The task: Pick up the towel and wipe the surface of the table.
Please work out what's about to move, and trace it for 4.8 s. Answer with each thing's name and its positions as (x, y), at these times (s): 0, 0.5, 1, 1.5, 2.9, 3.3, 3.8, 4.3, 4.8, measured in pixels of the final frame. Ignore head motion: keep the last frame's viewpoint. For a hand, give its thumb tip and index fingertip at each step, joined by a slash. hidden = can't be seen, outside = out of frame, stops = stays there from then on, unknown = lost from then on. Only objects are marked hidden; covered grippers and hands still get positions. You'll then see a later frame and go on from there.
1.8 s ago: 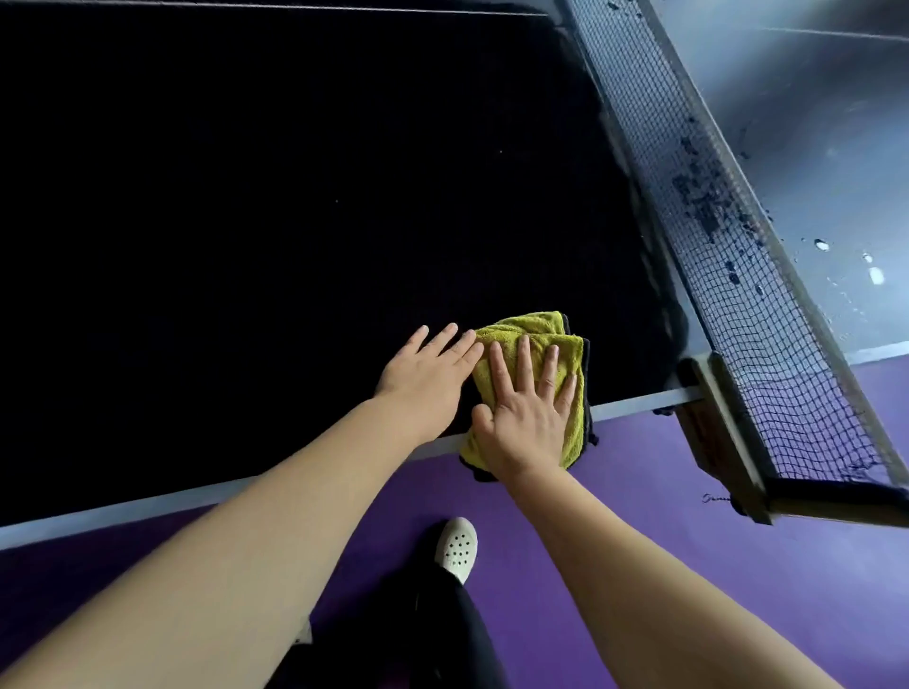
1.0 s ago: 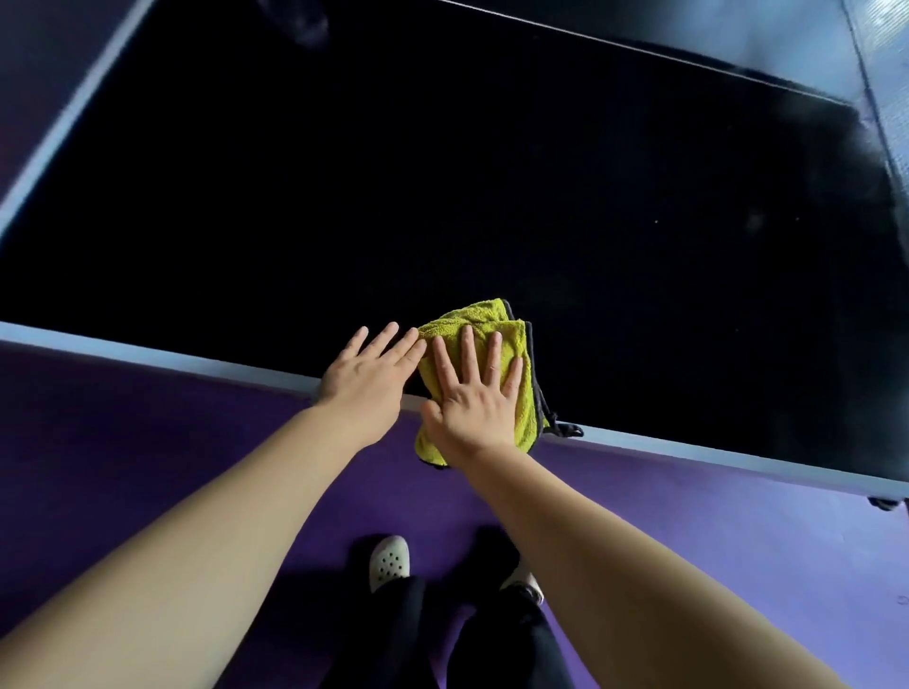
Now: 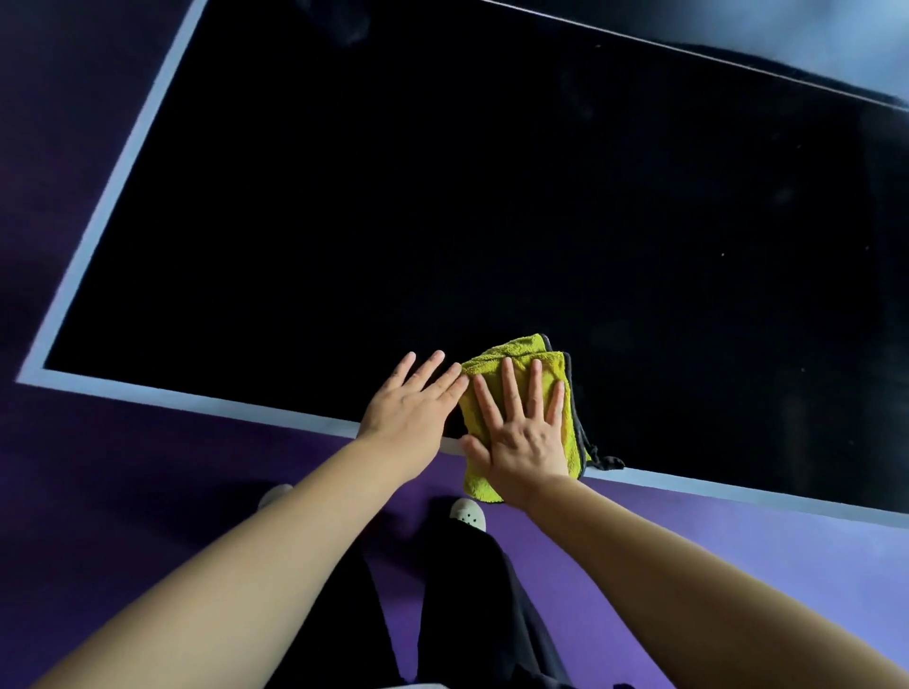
yellow towel with grey trim: (521, 418) (270, 377) (200, 343) (352, 309) (556, 271) (347, 236) (253, 225) (498, 212) (662, 218)
left hand: (441, 405)/(467, 359) (204, 351)/(233, 302) (86, 330)/(136, 279) (265, 281)/(305, 242) (456, 209)/(487, 200) (198, 232)/(220, 203) (157, 247)/(171, 215) (389, 222)/(407, 194) (511, 219)/(536, 190)
right hand: (464, 433)/(481, 378) (207, 376)/(255, 319) (141, 350)/(149, 290) (301, 312)/(313, 262) (518, 254)/(547, 222) (297, 237)/(313, 190) (204, 230)/(202, 182) (465, 207)/(478, 169) (628, 208)/(652, 178)

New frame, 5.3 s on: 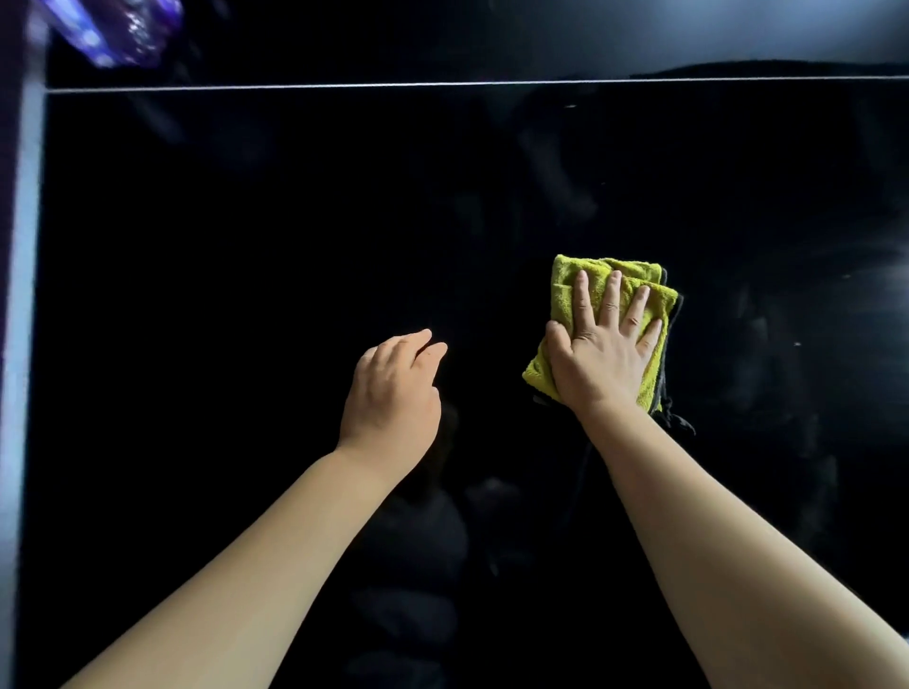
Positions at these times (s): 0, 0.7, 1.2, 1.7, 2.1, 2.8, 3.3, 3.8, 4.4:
yellow towel with grey trim: (605, 335) (180, 357) (377, 283) (650, 225) (651, 219) (248, 225) (184, 224) (467, 162) (620, 124)
left hand: (417, 399)/(432, 354) (62, 406)/(44, 353) (293, 288)/(293, 229) (508, 264)/(517, 213) (440, 286)/(437, 233) (122, 326)/(90, 273) (91, 318)/(66, 265) (383, 216)/(369, 151) (457, 196)/(451, 152)
right hand: (552, 320)/(585, 270) (108, 390)/(95, 318) (329, 299)/(317, 239) (613, 227)/(620, 176) (607, 215)/(628, 165) (189, 244)/(183, 176) (132, 245)/(106, 182) (429, 171)/(426, 113) (577, 124)/(602, 81)

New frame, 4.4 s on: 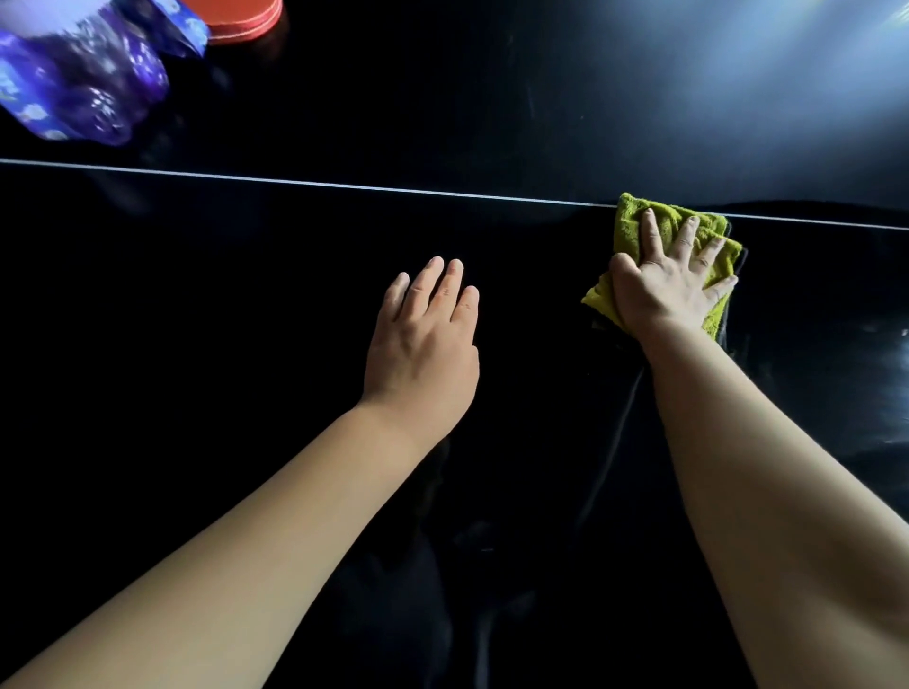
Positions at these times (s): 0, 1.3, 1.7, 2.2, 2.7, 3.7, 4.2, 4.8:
yellow towel with grey trim: (666, 267) outside outside outside outside outside (127, 513) outside
left hand: (464, 345)/(463, 290) outside outside outside outside outside outside outside
right hand: (615, 259)/(648, 214) outside outside outside outside outside (60, 554)/(67, 443) outside/(173, 675)

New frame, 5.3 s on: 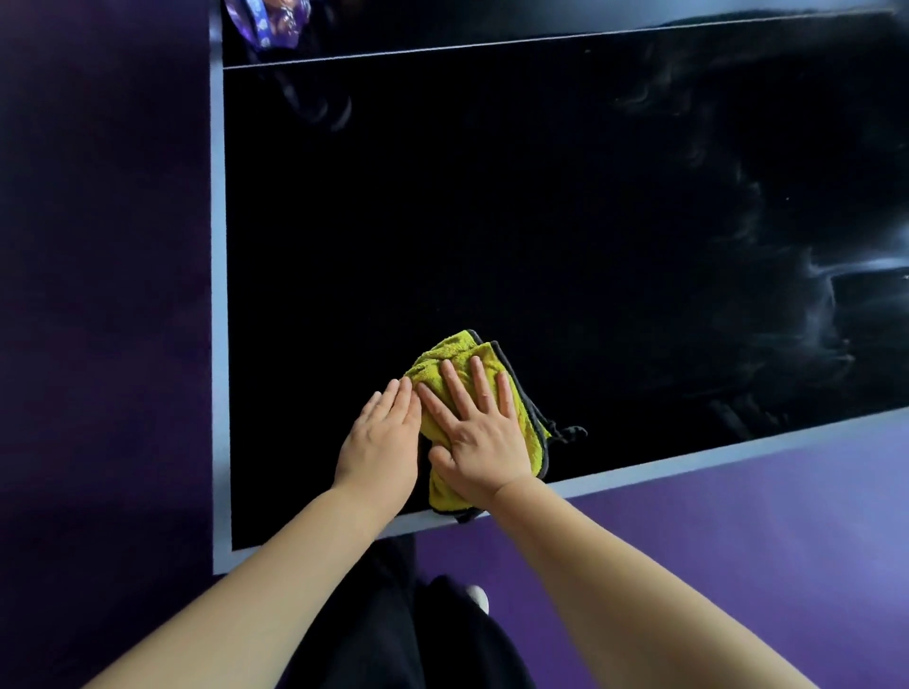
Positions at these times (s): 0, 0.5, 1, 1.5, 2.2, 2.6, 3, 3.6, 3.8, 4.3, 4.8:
yellow towel with grey trim: (474, 422) (649, 470) (812, 415) (875, 360) (828, 281) (736, 189) (660, 99) (687, 61) (720, 75) (806, 159) (904, 309)
left hand: (412, 420)/(415, 371) (602, 469)/(596, 413) (759, 393)/(772, 351) (833, 344)/(838, 306) (816, 308)/(787, 275) (725, 203)/(698, 178) (638, 113)/(615, 90) (650, 50)/(651, 27) (682, 64)/(686, 42) (758, 151)/(763, 123) (852, 300)/(850, 266)
right hand: (431, 439)/(418, 379) (610, 478)/(595, 415) (778, 413)/(767, 357) (836, 366)/(823, 312) (817, 316)/(770, 283) (728, 217)/(682, 194) (648, 119)/(610, 97) (660, 72)/(649, 37) (694, 85)/(683, 50) (778, 165)/(763, 128) (877, 319)/(848, 270)

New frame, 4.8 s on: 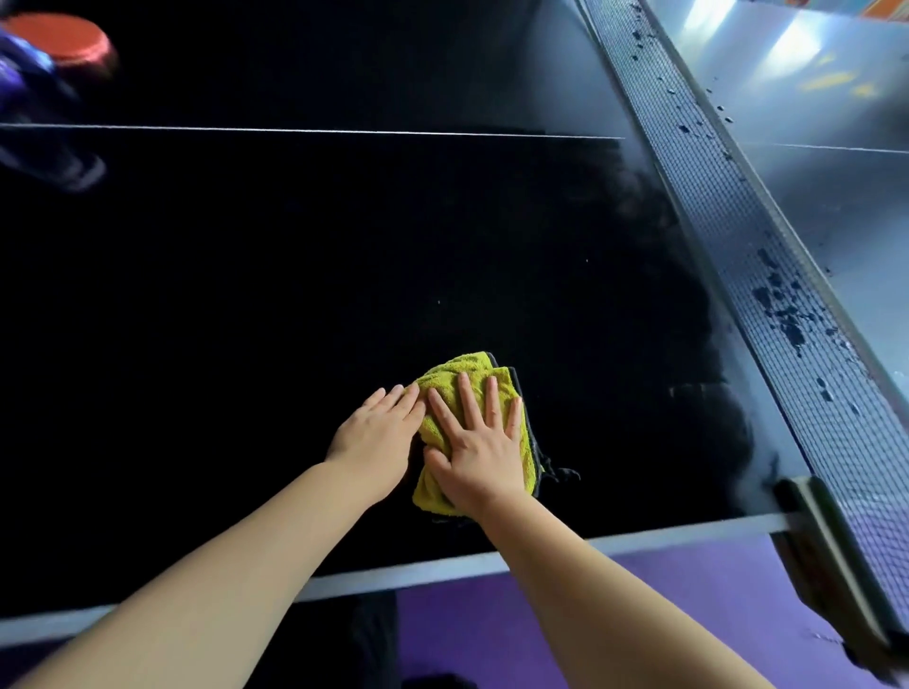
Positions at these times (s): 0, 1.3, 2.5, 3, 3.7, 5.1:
yellow towel with grey trim: (473, 435) (757, 477) outside outside outside outside
left hand: (411, 419)/(428, 379) (714, 441)/(739, 414) outside outside outside outside
right hand: (428, 444)/(430, 383) (730, 467)/(720, 419) outside outside outside outside

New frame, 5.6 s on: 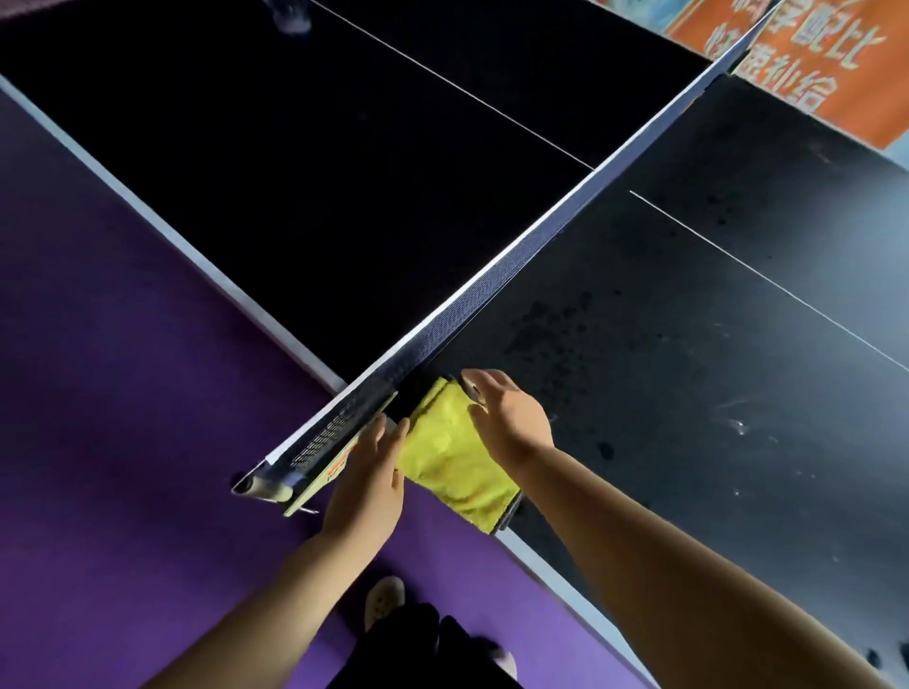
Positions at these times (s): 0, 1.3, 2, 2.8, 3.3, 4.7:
yellow towel with grey trim: (457, 453) (550, 303) (648, 219) (648, 298) (568, 411) (683, 371)
left hand: (390, 477)/(402, 425) (504, 357)/(501, 327) (605, 274)/(600, 245) (602, 294)/(613, 266) (502, 399)/(521, 373) (653, 370)/(661, 345)
right hand: (475, 406)/(462, 374) (515, 306)/(506, 278) (618, 214)/(626, 190) (614, 299)/(616, 269) (523, 419)/(521, 378) (653, 383)/(641, 344)

